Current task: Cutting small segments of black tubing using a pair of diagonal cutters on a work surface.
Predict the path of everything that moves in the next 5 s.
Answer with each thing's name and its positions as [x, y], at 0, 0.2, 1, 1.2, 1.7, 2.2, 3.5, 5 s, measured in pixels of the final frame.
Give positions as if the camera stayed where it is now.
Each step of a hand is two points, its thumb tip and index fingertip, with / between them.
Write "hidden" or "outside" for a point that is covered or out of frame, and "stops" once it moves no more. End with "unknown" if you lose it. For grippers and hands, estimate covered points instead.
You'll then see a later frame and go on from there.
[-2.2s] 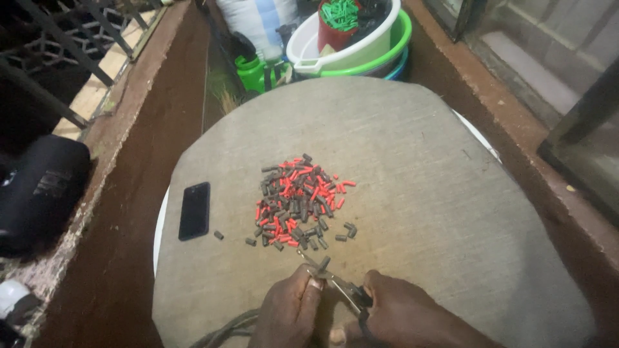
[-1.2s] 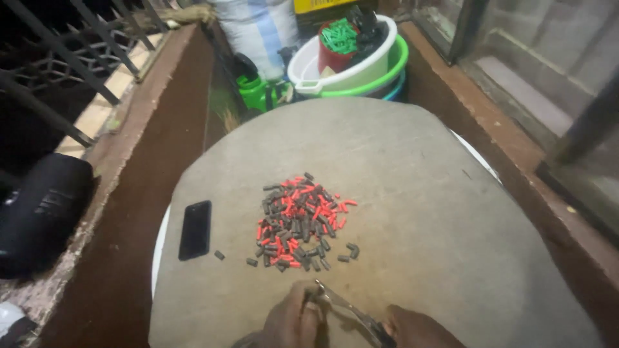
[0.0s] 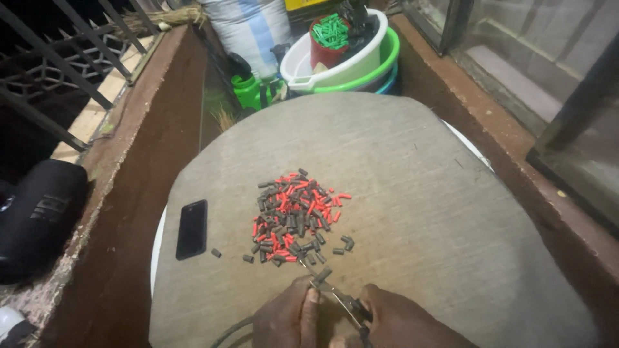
black-handled metal scissors: [342, 299] [344, 304] [341, 306] [341, 304] [344, 307] [354, 309] [351, 303] [336, 302]
long black tubing: [235, 328] [235, 330] [231, 333] [229, 335] [231, 335] [204, 336] [231, 335] [228, 343]
left hand: [312, 290]/[321, 285] [311, 290]/[315, 296] [311, 293]/[304, 302] [311, 292]/[305, 302] [313, 294]/[311, 300] [294, 294]/[296, 276] [309, 293]/[317, 277] [307, 290]/[312, 286]
right hand: [333, 330]/[365, 323] [341, 337]/[367, 327] [340, 336]/[366, 331] [341, 337]/[367, 333] [350, 337]/[373, 337] outside/[380, 328] [338, 347]/[368, 324] [326, 337]/[367, 324]

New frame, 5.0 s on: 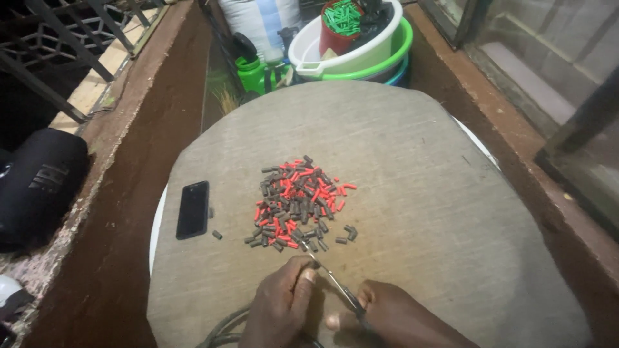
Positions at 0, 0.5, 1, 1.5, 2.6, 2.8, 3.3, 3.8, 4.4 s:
black-handled metal scissors: [340, 287] [357, 296] [354, 297] [349, 294] [356, 303] [366, 300] [365, 301] [350, 290] [345, 289]
long black tubing: [231, 320] [233, 318] [246, 320] [242, 319] [238, 318] [239, 316] [235, 319] [236, 322] [241, 315]
left hand: [312, 274]/[316, 270] [300, 269]/[308, 265] [322, 282]/[328, 290] [319, 276]/[314, 292] [316, 277]/[309, 294] [312, 282]/[324, 271] [308, 274]/[317, 263] [321, 281]/[319, 293] [318, 278]/[313, 292]
right hand: [328, 320]/[370, 310] [348, 335]/[375, 326] [345, 335]/[375, 328] [348, 328]/[364, 317] [358, 334]/[383, 328] [360, 339]/[381, 329] [361, 339]/[379, 329] [337, 343]/[366, 313] [330, 333]/[366, 316]

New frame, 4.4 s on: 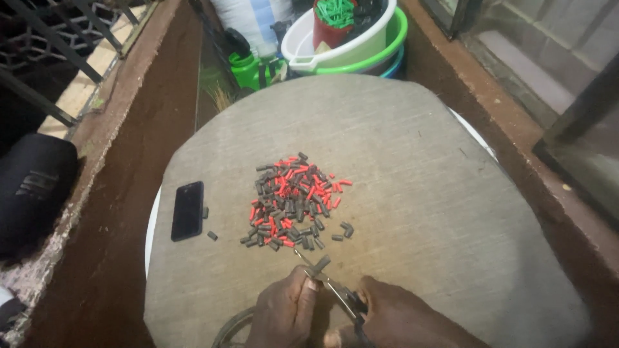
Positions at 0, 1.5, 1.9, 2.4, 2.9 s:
black-handled metal scissors: [340, 292] [359, 301] [352, 298] [349, 295] [345, 293]
long black tubing: [235, 322] [211, 338] [230, 341] [228, 335] [219, 329]
left hand: [313, 281]/[309, 296] [295, 281]/[302, 257] [322, 295]/[319, 294] [320, 291]/[315, 297] [313, 289]/[305, 298]
right hand: [326, 338]/[363, 318] [357, 344]/[386, 326] [347, 347]/[370, 317] [342, 347]/[357, 311] [332, 342]/[360, 312]

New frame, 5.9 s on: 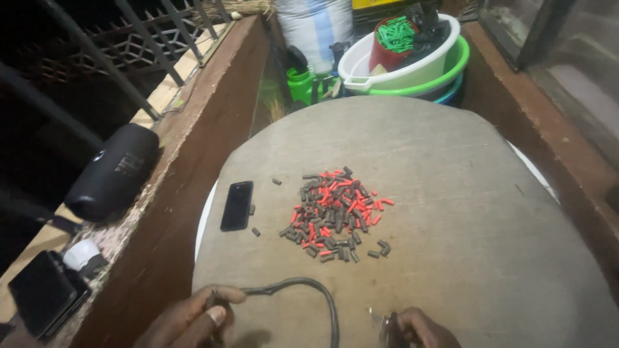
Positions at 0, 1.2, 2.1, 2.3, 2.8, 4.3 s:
black-handled metal scissors: [387, 327] [378, 301] [385, 315] [371, 304] [360, 299] [368, 298]
long black tubing: [305, 281] [275, 305] [266, 331] [262, 332] [249, 332] [255, 316]
left hand: [222, 308]/[244, 304] [326, 317]/[333, 286] [339, 285]/[351, 303] [335, 283]/[353, 303] [328, 277]/[344, 297] [335, 277]/[336, 302]
right hand: [387, 316]/[396, 339] [359, 339]/[368, 341] [382, 347]/[413, 343] [365, 334]/[391, 327] [348, 344]/[378, 317] [373, 327]/[391, 332]

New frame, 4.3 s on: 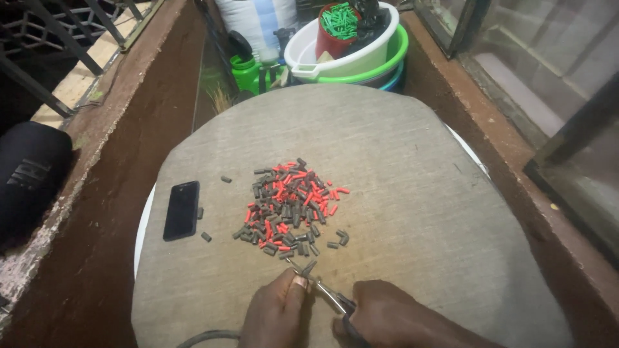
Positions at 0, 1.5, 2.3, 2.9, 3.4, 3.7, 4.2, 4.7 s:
black-handled metal scissors: [334, 295] [360, 298] [344, 298] [338, 294] [334, 293] [355, 289] [356, 293] [344, 296]
long black tubing: [213, 334] [224, 331] [224, 326] [221, 325] [215, 320] [207, 315] [221, 313] [220, 315]
left hand: [299, 276]/[302, 302] [308, 290]/[317, 303] [307, 283]/[322, 304] [304, 281]/[314, 297] [302, 280]/[300, 305] [300, 284]/[304, 268] [302, 284]/[310, 270] [305, 287]/[314, 298]
right hand: [342, 325]/[360, 325] outside/[382, 316] [334, 334]/[362, 321] [324, 327]/[357, 311] [336, 315]/[361, 313] [344, 328]/[373, 309] [339, 343]/[371, 309] outside/[359, 313]

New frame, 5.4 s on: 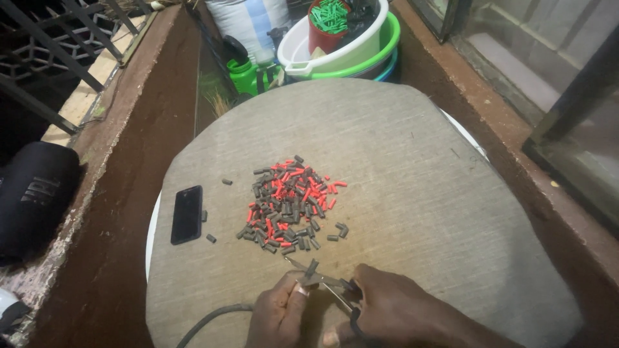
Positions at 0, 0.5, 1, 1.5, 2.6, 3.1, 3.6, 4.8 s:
black-handled metal scissors: [335, 284] [337, 288] [340, 293] [360, 290] [340, 294] [337, 294] [354, 296] [339, 290]
long black tubing: [221, 310] [220, 312] [219, 315] [224, 309] [224, 315] [224, 315] [222, 305] [227, 323]
left hand: [302, 285]/[316, 298] [303, 279]/[309, 293] [305, 285]/[313, 290] [304, 286]/[309, 266] [305, 287]/[305, 302] [306, 282]/[310, 297] [303, 286]/[311, 272] [308, 284]/[311, 302]
right hand: [327, 340]/[356, 301] [339, 313]/[361, 303] [346, 318]/[365, 314] [350, 334]/[381, 309] [331, 337]/[360, 313] [344, 323]/[360, 312] [346, 338]/[375, 316] [340, 320]/[365, 306]

